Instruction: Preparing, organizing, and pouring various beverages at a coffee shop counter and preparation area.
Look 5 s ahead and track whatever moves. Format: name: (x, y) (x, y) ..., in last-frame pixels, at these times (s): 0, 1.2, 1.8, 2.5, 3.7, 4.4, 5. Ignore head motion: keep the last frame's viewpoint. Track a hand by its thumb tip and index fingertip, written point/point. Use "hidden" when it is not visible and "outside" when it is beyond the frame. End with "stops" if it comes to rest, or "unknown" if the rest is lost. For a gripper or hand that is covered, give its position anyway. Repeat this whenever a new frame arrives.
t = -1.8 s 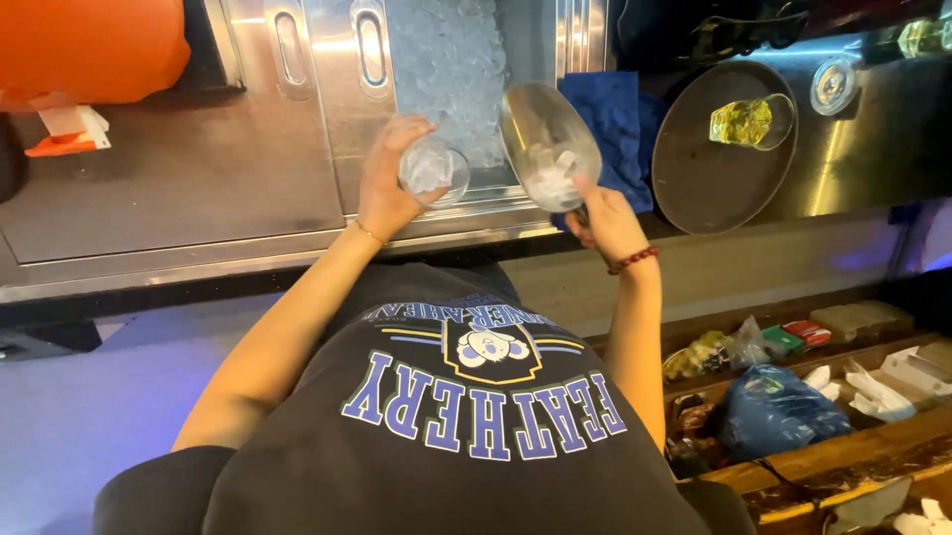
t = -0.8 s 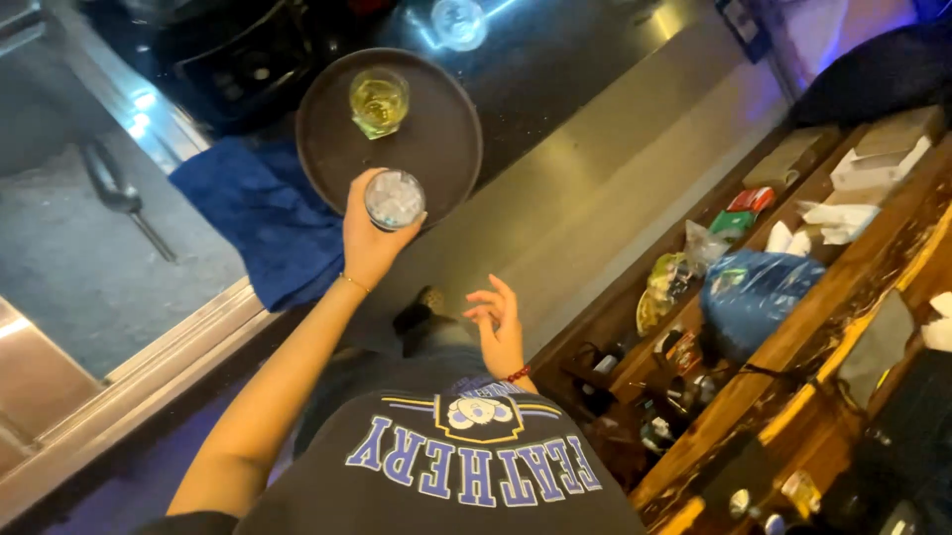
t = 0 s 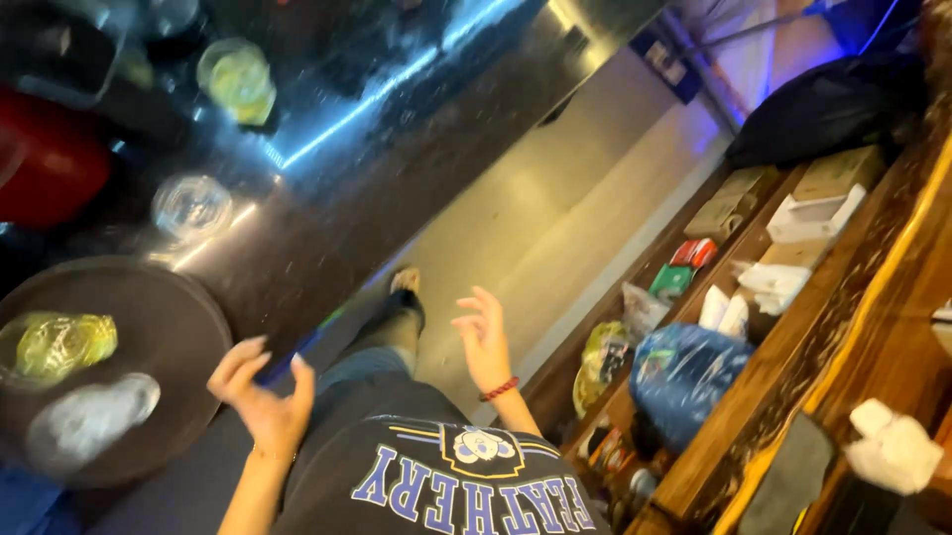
left hand: (296, 359)/(261, 357) outside (575, 6)/outside outside outside outside outside
right hand: (466, 325)/(478, 291) outside outside outside outside outside outside

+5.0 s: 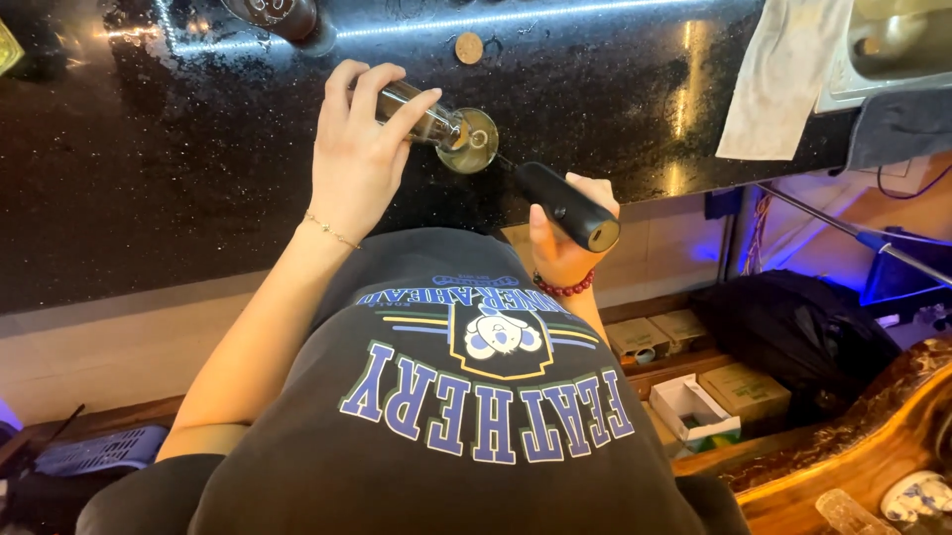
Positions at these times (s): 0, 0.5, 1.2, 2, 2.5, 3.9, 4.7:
black handheld milk frother: (564, 205) (551, 209) (537, 194) (463, 182) (458, 183) (455, 138) (459, 139)
small glass jar: (418, 116) (436, 111) (440, 102) outside outside stops
cream-colored squeeze bottle: outside outside outside outside outside (545, 249) (545, 253)
left hand: (398, 140)/(433, 93) (419, 128)/(451, 97) (429, 115)/(457, 99) (446, 17)/outside (365, 67)/(358, 15) (449, 161)/(457, 107) (451, 162)/(457, 106)
right hand: (533, 208)/(578, 180) (519, 209)/(562, 184) (508, 195)/(546, 172) (453, 195)/(467, 156) outside (523, 233)/(508, 223) (522, 238)/(513, 216)

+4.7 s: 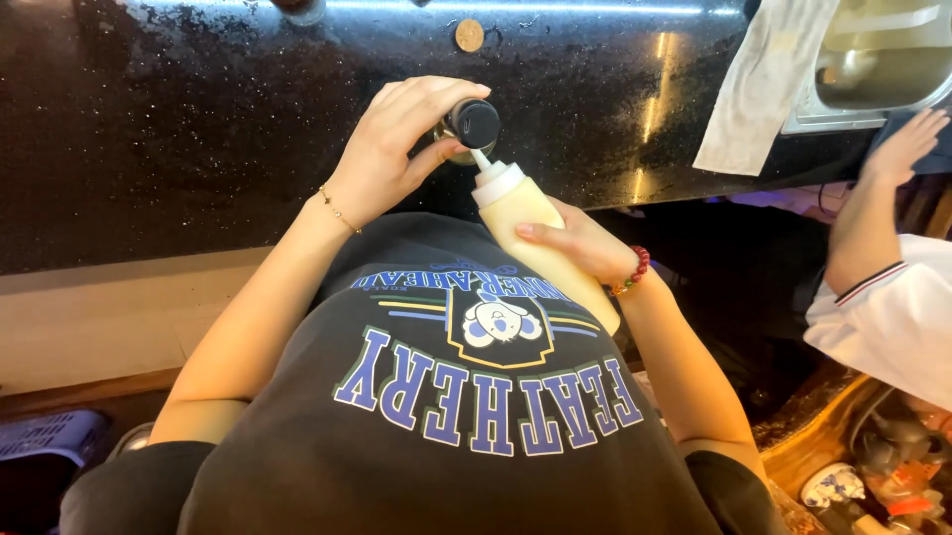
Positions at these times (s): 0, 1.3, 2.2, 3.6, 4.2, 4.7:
clear mixing glass: (460, 143) (460, 143) (460, 143) (460, 143) (460, 143) (469, 117)
black handheld milk frother: (472, 123) (515, 88) (566, 74) (511, 119) (522, 119) (535, 116)
cream-colored squeeze bottle: (541, 245) (546, 207) (540, 187) hidden hidden hidden
left hand: (462, 147)/(478, 91) (497, 127)/(518, 58) (527, 118)/(549, 49) (499, 158)/(503, 96) (514, 150)/(495, 101) (462, 164)/(448, 64)
right hand: (521, 229)/(509, 205) (533, 217)/(530, 188) (543, 206)/(543, 177) outside (510, 151)/(571, 63) (517, 123)/(542, 90)

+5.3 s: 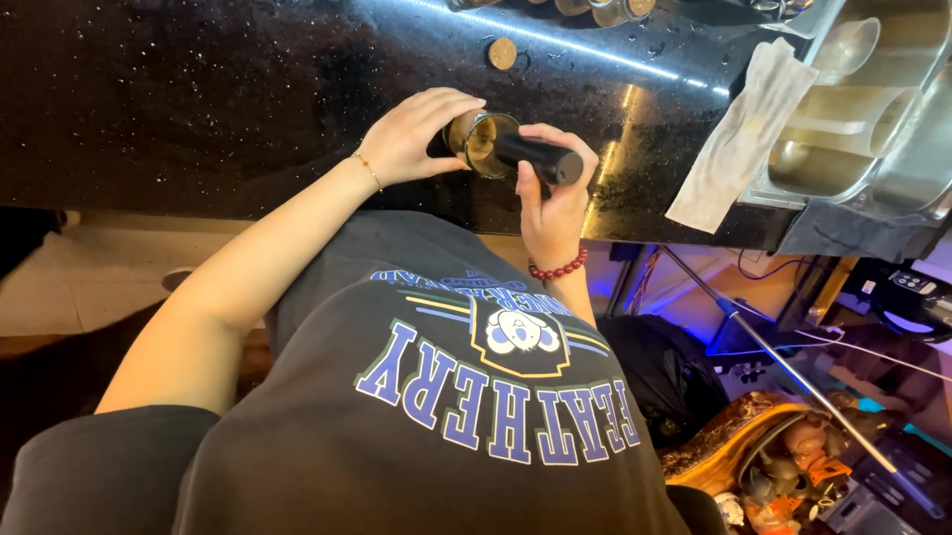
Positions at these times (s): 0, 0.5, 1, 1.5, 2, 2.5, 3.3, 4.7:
black handheld milk frother: (538, 158) (538, 158) (542, 156) (547, 159) (547, 170) (536, 177) (554, 172) (530, 160)
right hand: (521, 163)/(553, 136) (521, 162)/(555, 136) (523, 159)/(558, 132) (530, 164)/(563, 137) (531, 176)/(562, 148) (518, 185)/(550, 154) (534, 182)/(572, 152) (511, 168)/(541, 139)

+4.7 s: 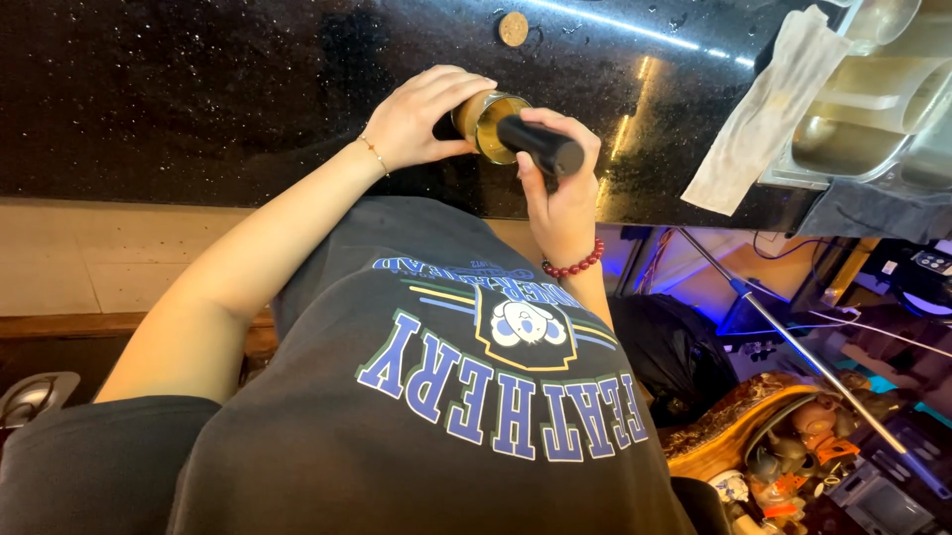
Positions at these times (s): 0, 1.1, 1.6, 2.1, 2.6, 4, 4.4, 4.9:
clear mixing glass: (495, 125) (497, 126) (497, 126) (496, 125) (494, 130) outside outside outside
black handheld milk frother: (540, 144) (568, 153) (562, 150) (579, 171) (606, 216) hidden hidden hidden
left hand: (470, 148)/(490, 84) (472, 150)/(491, 83) (471, 149)/(492, 84) (478, 153)/(495, 79) (476, 156)/(495, 92) outside outside outside
right hand: (520, 153)/(552, 121) (550, 162)/(585, 129) (546, 160)/(580, 127) (561, 178)/(601, 148) (589, 227)/(637, 201) unknown

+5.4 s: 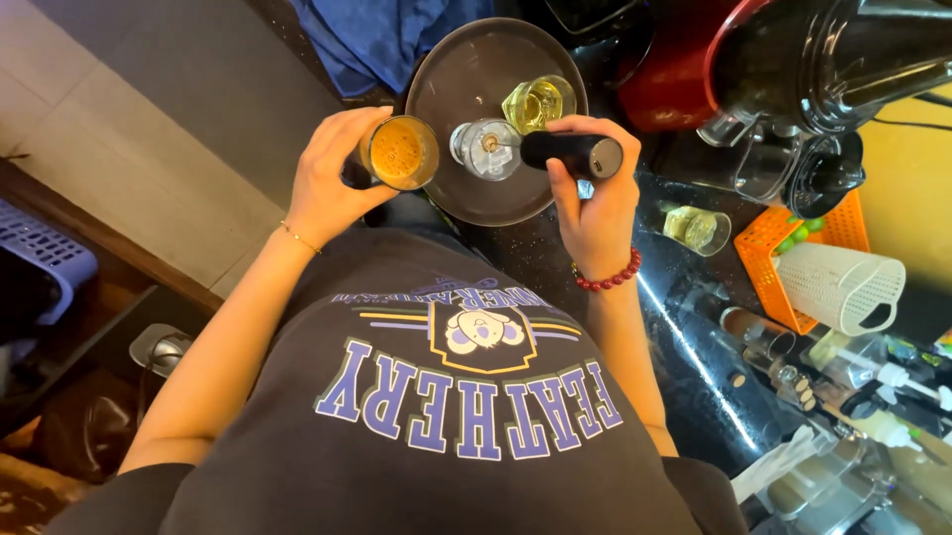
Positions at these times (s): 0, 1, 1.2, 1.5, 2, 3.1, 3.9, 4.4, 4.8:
clear mixing glass: (397, 153) (399, 148) (410, 147) (436, 138) (467, 119) (483, 116) (500, 116) (522, 125) (531, 127)
black handheld milk frother: (571, 153) (572, 157) (576, 162) (619, 185) (667, 231) (694, 257) (676, 271) (668, 271) (643, 280)
left hand: (397, 184)/(386, 113) (399, 182)/(393, 109) (407, 179)/(404, 107) (422, 171)/(435, 96) (438, 146)/(478, 77) (427, 121)/(508, 88) (465, 106)/(515, 106) (492, 116)/(542, 120) (506, 120)/(551, 123)
right hand: (549, 158)/(586, 126) (548, 161)/(589, 128) (553, 164)/(594, 134) (608, 191)/(647, 166) (713, 251)/(698, 218) (738, 286)/(697, 241) (717, 302)/(683, 261) (710, 302)/(671, 260) (683, 306)/(664, 271)

